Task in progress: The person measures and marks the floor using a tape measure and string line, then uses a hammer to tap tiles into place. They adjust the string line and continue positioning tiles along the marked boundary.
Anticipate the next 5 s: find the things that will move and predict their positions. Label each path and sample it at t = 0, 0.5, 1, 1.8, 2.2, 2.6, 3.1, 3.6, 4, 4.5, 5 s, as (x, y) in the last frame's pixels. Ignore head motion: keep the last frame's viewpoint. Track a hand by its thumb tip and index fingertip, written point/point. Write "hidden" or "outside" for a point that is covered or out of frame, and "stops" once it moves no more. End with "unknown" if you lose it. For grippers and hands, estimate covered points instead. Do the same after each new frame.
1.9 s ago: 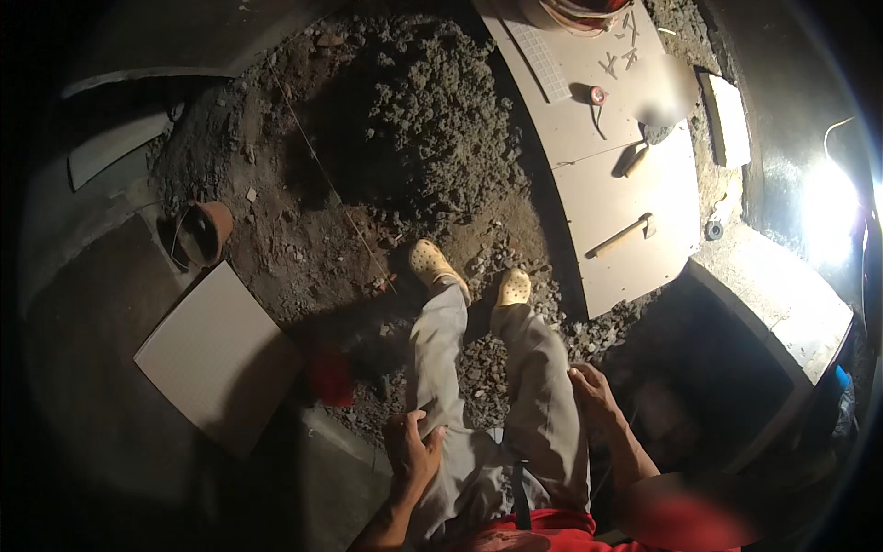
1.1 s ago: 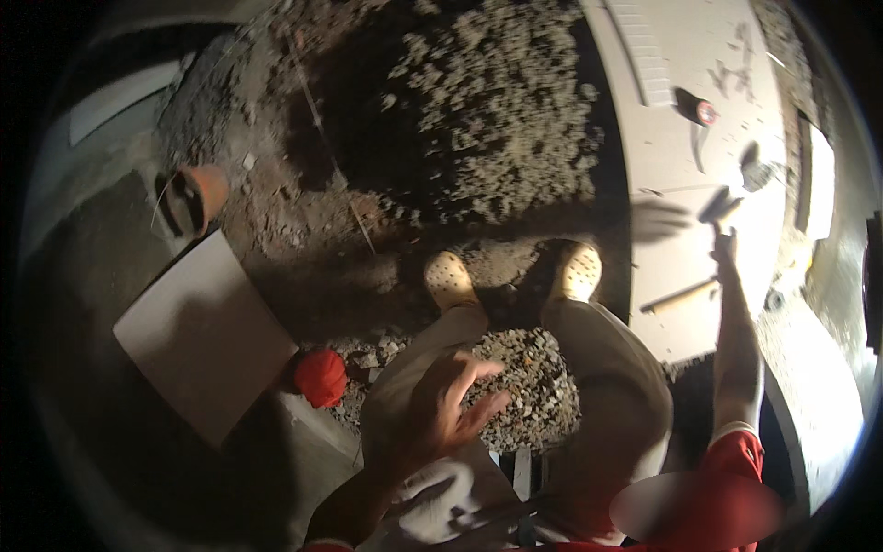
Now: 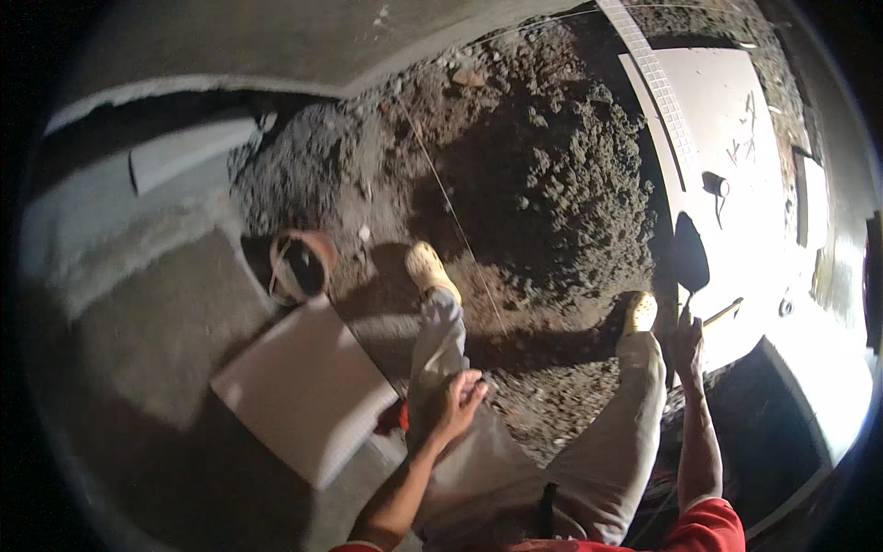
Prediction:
steel trowel with wooden handle: (693, 265) (548, 307) (506, 412) (500, 374) (504, 369) (559, 342) (617, 287) (570, 263) (560, 244) (535, 257) (513, 201)
small orange bucket with wire handle: (302, 264) (302, 264) (302, 264) (285, 233) (285, 220) hidden hidden hidden hidden hidden hidden
left hand: (484, 390)/(479, 380) (327, 364)/(320, 366) (291, 291)/(272, 280) (250, 251)/(248, 264) (241, 233)/(241, 236) (255, 187)/(253, 185) (403, 129)/(405, 122) (423, 137)/(425, 130) (434, 138)/(437, 133) (406, 161)/(409, 152) (456, 198)/(458, 179)
right hand: (672, 326)/(681, 317) (556, 363)/(554, 371) (510, 446)/(511, 452) (478, 415)/(478, 419) (497, 369)/(500, 373) (519, 361)/(528, 360) (598, 303)/(596, 306) (567, 268)/(566, 277) (564, 246)/(561, 257) (558, 265)/(552, 272) (521, 228)/(537, 222)

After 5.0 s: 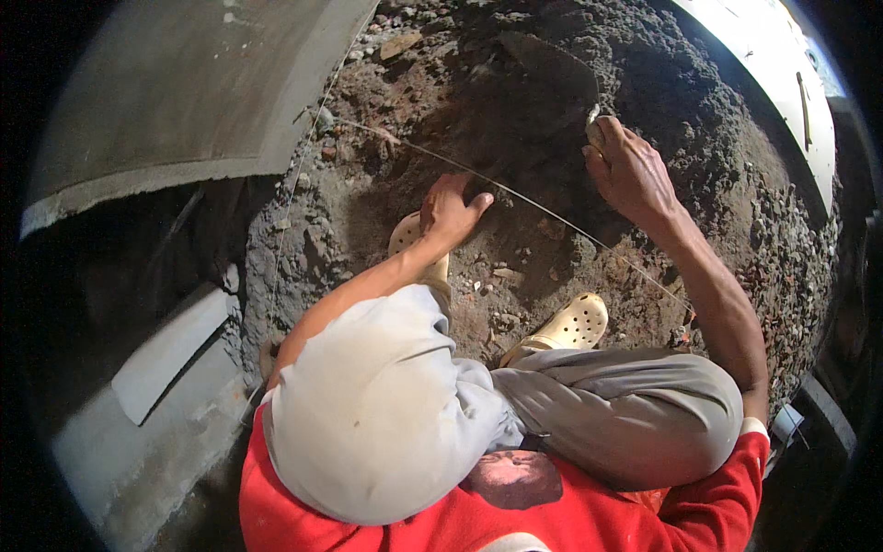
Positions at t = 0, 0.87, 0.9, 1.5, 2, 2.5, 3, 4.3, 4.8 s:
steel trowel with wooden handle: (561, 81) (706, 133) (704, 132) (669, 139) (599, 27) outside (744, 68) (642, 129) (591, 113)
left hand: (485, 198)/(468, 176) (434, 186)/(437, 176) (431, 186)/(434, 177) (393, 183)/(394, 175) (405, 171)/(408, 163) (371, 180)/(372, 172) (391, 158)/(393, 152) (431, 158)/(429, 147) (420, 169)/(411, 152)
right hand: (596, 146)/(605, 125) (714, 163)/(715, 181) (711, 162)/(713, 180) (690, 161)/(691, 184) (652, 76)/(643, 111) outside (761, 110)/(766, 117) (653, 141)/(659, 155) (621, 123)/(633, 131)

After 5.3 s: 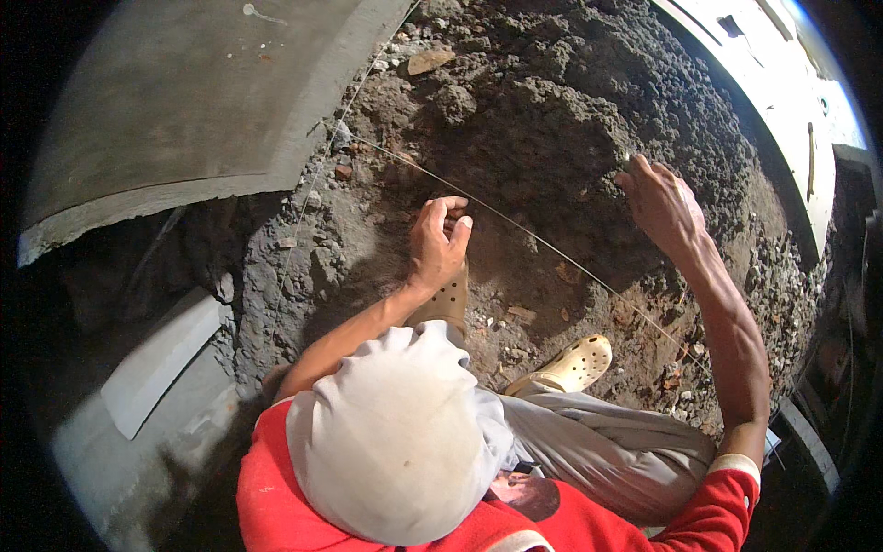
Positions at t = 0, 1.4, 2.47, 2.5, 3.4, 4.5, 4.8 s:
steel trowel with wooden handle: (599, 146) (638, 225) (636, 264) (639, 263) (622, 325) (724, 245) (749, 223)
left hand: (465, 219)/(460, 205) (512, 248)/(508, 237) (523, 269)/(523, 267) (525, 271)/(525, 270) (524, 274)/(526, 273) (520, 275)/(521, 278) (513, 269)/(515, 271)
right hand: (621, 176)/(637, 176) (669, 280)/(678, 269) (669, 302)/(683, 310) (670, 302)/(684, 310) (653, 372)/(661, 365) (716, 316)/(724, 306) (740, 274)/(747, 279)

